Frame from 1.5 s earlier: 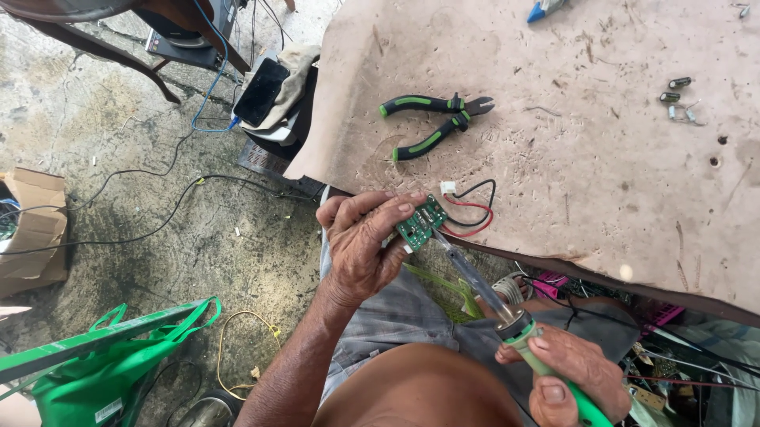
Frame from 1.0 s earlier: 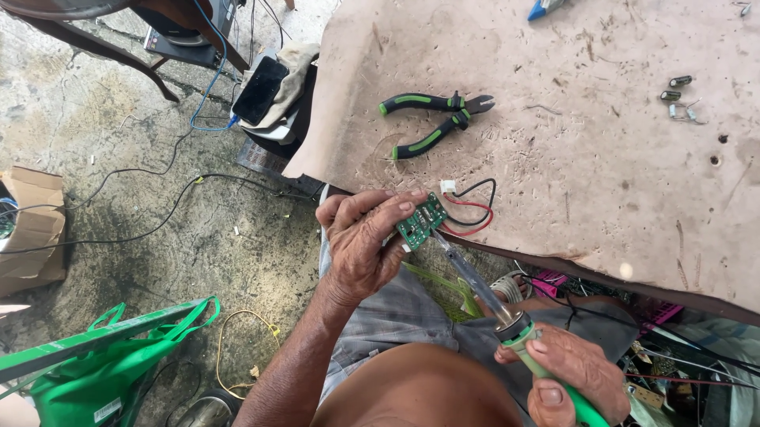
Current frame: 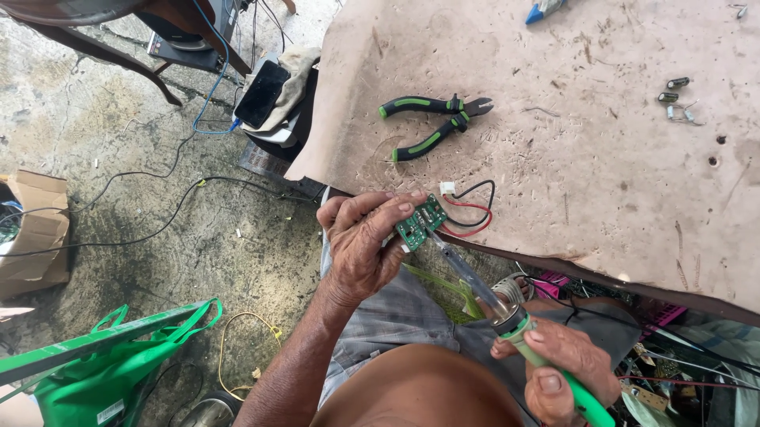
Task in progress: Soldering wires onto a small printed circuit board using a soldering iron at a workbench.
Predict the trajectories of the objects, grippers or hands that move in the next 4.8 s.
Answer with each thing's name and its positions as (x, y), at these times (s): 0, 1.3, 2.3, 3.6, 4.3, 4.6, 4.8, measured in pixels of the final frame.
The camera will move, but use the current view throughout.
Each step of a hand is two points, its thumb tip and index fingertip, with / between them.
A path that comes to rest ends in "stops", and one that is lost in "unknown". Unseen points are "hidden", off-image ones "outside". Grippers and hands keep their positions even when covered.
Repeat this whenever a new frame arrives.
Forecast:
small green circuit board with red and black wires: (420, 223) (421, 222) (422, 221) (432, 231) stops
left hand: (407, 234)/(411, 207) (406, 233)/(411, 207) (405, 227)/(411, 208) (422, 243)/(431, 238) stops
right hand: (547, 369)/(532, 336) (554, 354)/(540, 321) (554, 358)/(542, 328) (540, 376)/(534, 349) (531, 378)/(524, 353) (526, 381)/(522, 353) (526, 383)/(520, 350)

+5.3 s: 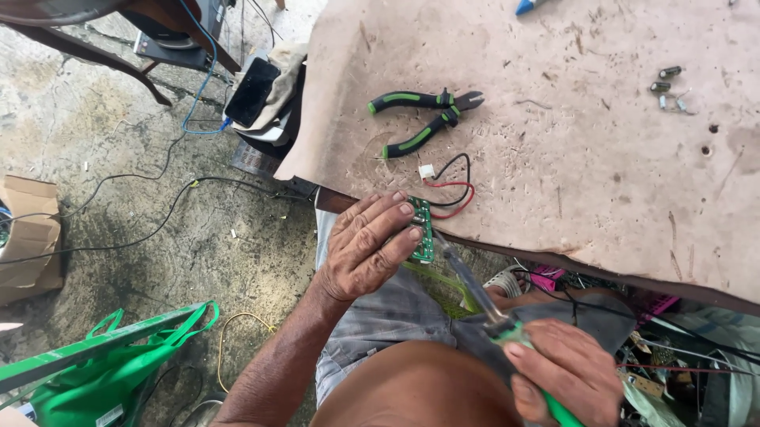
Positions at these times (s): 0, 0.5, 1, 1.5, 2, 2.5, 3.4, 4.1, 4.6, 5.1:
small green circuit board with red and black wires: (422, 230) (422, 230) (423, 230) (424, 232) (422, 231) (426, 230) (426, 231) (425, 230) (426, 229) (428, 205)
green-handled soldering iron: (503, 330) (502, 329) (505, 337) (506, 337) (505, 339) (506, 337) (512, 336) (508, 330) (501, 333) (612, 336)
left hand: (410, 239)/(418, 232) (405, 241)/(419, 236) (408, 243)/(422, 238) (409, 243)/(423, 240) (411, 244)/(423, 241) (412, 242)/(426, 240) (414, 244)/(425, 241) (414, 244)/(424, 239) (415, 242)/(424, 239) (419, 224)/(416, 188)
right hand: (526, 382)/(521, 354) (523, 380)/(517, 349) (526, 380)/(519, 352) (532, 379)/(515, 348) (531, 382)/(516, 350) (530, 380)/(520, 348) (550, 378)/(529, 345) (537, 377)/(520, 344) (518, 383)/(510, 347) (618, 369)/(570, 326)

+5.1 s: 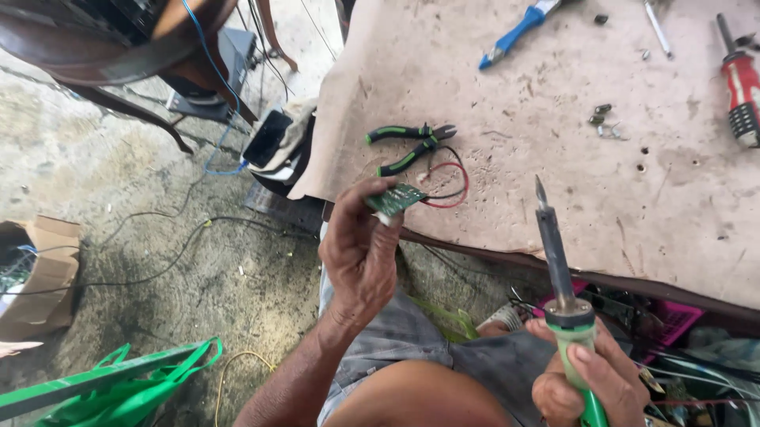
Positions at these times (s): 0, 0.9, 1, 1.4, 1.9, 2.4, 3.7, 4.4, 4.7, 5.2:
small green circuit board with red and black wires: (395, 199) (422, 199) (424, 199) (415, 199) (471, 247) (485, 257) (515, 258) (432, 224) (418, 225) (400, 232)
green-handled soldering iron: (570, 318) (548, 329) (548, 326) (561, 313) (562, 212) (522, 208) (557, 206) (536, 317) (528, 346) (497, 363)
left hand: (389, 213)/(386, 188) (399, 193)/(435, 177) (401, 191)/(424, 182) (384, 183)/(417, 187) (451, 239)/(474, 232) (466, 261)/(485, 247) (499, 299)/(497, 247) (392, 221)/(408, 212) (379, 209)/(379, 210) (362, 193)/(364, 190)
right hand: (576, 345)/(536, 315) (558, 392)/(568, 346) (557, 395)/(567, 349) (575, 351)/(555, 322) (537, 271)/(564, 244) (512, 245)/(537, 229) (554, 246)/(592, 227) (540, 370)/(541, 345) (526, 397)/(544, 369) (498, 419)/(510, 382)

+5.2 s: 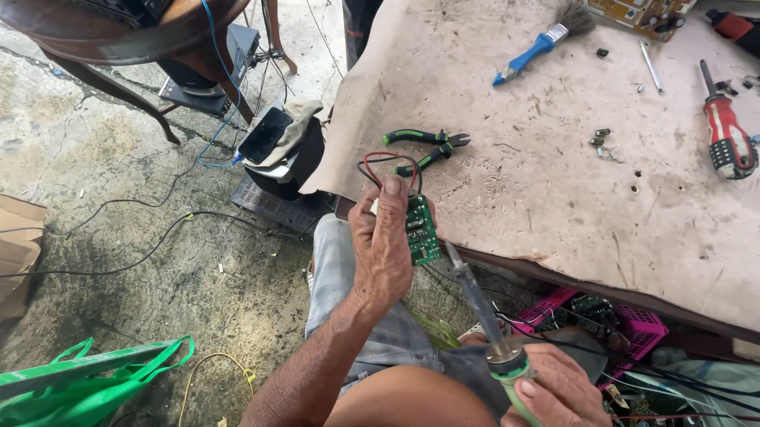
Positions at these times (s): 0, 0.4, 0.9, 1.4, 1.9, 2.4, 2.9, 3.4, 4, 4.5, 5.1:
small green circuit board with red and black wires: (420, 230) (420, 228) (423, 229) (422, 232) (425, 236) (423, 237) (423, 243) (424, 245) (425, 240) (425, 237) (402, 241)
green-handled soldering iron: (508, 363) (504, 350) (492, 342) (505, 340) (510, 339) (525, 330) (531, 323) (529, 329) (504, 347) (505, 346) (521, 348)
left hand: (393, 187)/(386, 187) (405, 183)/(402, 199) (405, 184)/(393, 181) (411, 183)/(414, 191) (416, 186)/(407, 186) (426, 183)/(409, 221) (436, 188)/(412, 226) (435, 196)/(431, 219) (420, 194)/(411, 220) (418, 187)/(415, 222) (394, 187)/(404, 202)
right hand: (505, 417)/(521, 382) (510, 395)/(525, 367) (499, 382)/(511, 357) (519, 381)/(530, 350) (530, 381)/(538, 349) (561, 365)/(552, 334) (564, 359)/(558, 329) (557, 371)/(556, 334) (524, 387)/(531, 359) (523, 385)/(529, 357) (551, 367)/(532, 355)

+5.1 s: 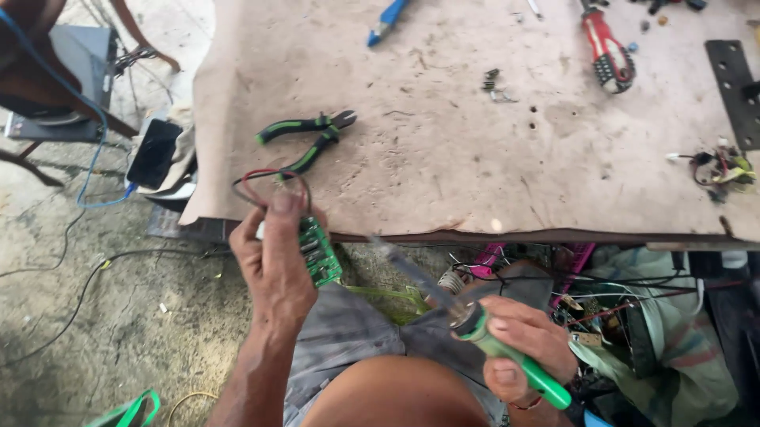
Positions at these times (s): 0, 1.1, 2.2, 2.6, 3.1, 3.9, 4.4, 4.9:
small green circuit board with red and black wires: (316, 251) (279, 178) (298, 174) (299, 176) (296, 172) stops
green-handled soldering iron: (470, 323) (534, 165) (502, 189) stops
left hand: (290, 195)/(308, 207) (227, 135)/(253, 158) (270, 142)/(293, 164) (271, 147)/(294, 159) (265, 138)/(291, 150) (268, 138)/(295, 158) (266, 135)/(296, 158) (265, 132)/(294, 161)
right hand: (501, 334)/(481, 327) (545, 187)/(554, 168) (513, 209)/(528, 187) (513, 208)/(528, 187) stops

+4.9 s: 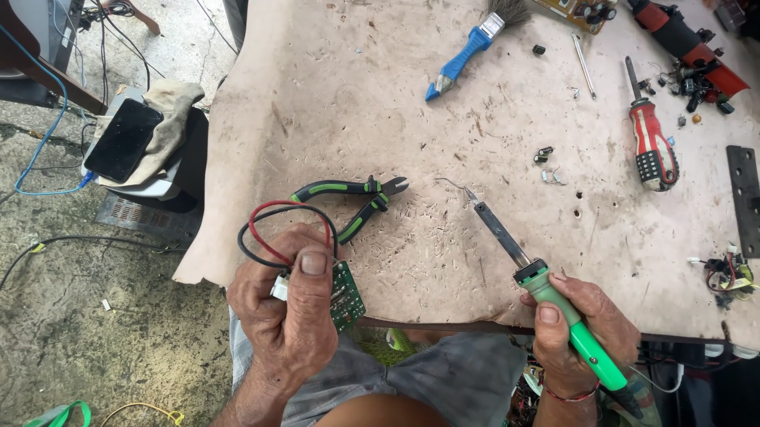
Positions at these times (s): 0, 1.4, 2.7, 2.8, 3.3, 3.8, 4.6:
right hand: (548, 303)/(558, 282) (544, 305)/(556, 284) (539, 305)/(552, 281) (540, 304)/(552, 281) (540, 304)/(551, 281) (537, 304)/(550, 280) (532, 301)/(544, 278)

